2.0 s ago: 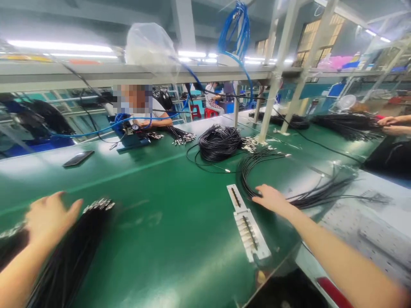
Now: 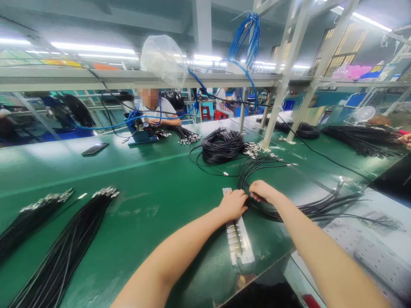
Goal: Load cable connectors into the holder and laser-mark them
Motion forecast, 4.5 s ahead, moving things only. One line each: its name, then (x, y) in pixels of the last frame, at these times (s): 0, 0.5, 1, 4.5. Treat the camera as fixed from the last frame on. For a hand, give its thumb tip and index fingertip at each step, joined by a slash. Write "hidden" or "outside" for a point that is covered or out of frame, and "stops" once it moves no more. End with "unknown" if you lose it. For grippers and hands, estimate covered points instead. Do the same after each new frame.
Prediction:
bunch of black cables with metal connectors: (258, 204) (247, 235) (239, 253) outside
left hand: (247, 209)/(250, 198) (237, 160)/(247, 165) (252, 178)/(256, 184) unknown

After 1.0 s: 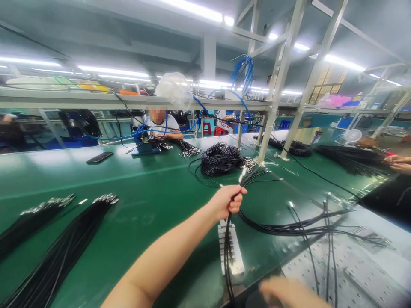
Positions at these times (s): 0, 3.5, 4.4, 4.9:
bunch of black cables with metal connectors: (227, 257) outside (100, 236) (102, 234)
right hand: (267, 269)/(261, 260) (206, 271)/(210, 265) (237, 244)/(233, 235) (241, 235)/(228, 229)

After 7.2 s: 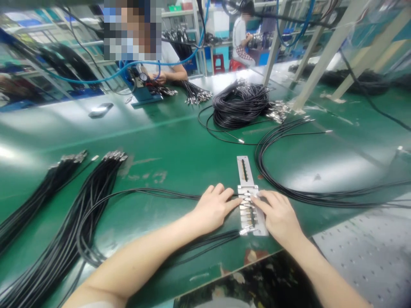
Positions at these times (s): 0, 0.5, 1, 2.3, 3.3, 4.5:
bunch of black cables with metal connectors: (116, 193) (112, 199) (117, 197) (116, 200) (123, 196) (128, 196)
left hand: (229, 204)/(240, 200) (232, 203)/(231, 205) (233, 204)/(237, 202) (226, 209)/(226, 211) (235, 217)/(243, 209) (230, 221)/(243, 214)
right hand: (267, 204)/(252, 198) (278, 203)/(263, 200) (266, 208)/(252, 204) (277, 214)/(259, 210) (271, 214)/(255, 210) (271, 219)/(256, 216)

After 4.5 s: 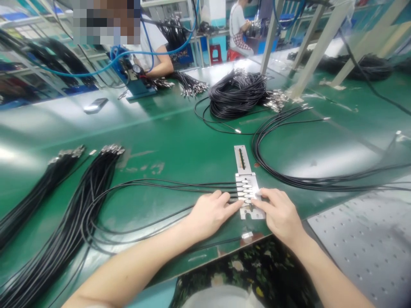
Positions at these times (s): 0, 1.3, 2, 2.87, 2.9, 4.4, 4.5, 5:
metal connector holder with slotted lid: (249, 192) (249, 192) (249, 192) (250, 191) (250, 192) outside outside outside
bunch of black cables with metal connectors: (125, 185) (124, 188) (124, 186) (117, 191) (117, 190) outside outside outside
left hand: (227, 207)/(239, 200) (228, 210)/(226, 215) (242, 214)/(241, 211) (251, 222)/(248, 206) (251, 222)/(248, 206) (378, 249)/(393, 257) (381, 250)/(389, 255) (388, 255)/(384, 258)
right hand: (267, 204)/(252, 202) (272, 206)/(256, 205) (267, 208)/(254, 210) (234, 149)/(237, 145) (234, 147)/(238, 144) outside outside outside

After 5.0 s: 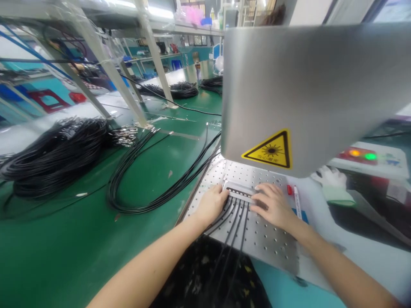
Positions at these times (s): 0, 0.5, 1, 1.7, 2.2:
white marker pen with red end: (297, 204) (304, 209) (255, 183) (262, 186) (271, 190)
right hand: (257, 204)/(255, 200) (305, 202)/(303, 204) (240, 186)/(241, 188) (247, 189)/(250, 195) (258, 193)/(260, 198)

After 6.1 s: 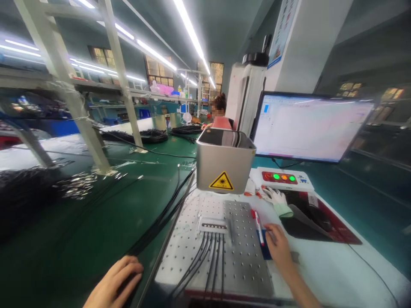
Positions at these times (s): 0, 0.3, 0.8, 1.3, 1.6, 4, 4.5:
metal connector holder with slotted lid: (213, 226) (213, 226) (214, 224) (208, 227) (207, 234) (214, 227) (214, 227)
bunch of black cables with metal connectors: (207, 268) (207, 268) (188, 275) (195, 285) (195, 288) (209, 265) (209, 265)
right hand: (267, 232)/(264, 227) (238, 235)/(236, 216) (231, 232)/(228, 220) (221, 235)/(217, 226) (219, 244)/(214, 240) (264, 234)/(259, 232) (264, 234)/(258, 233)

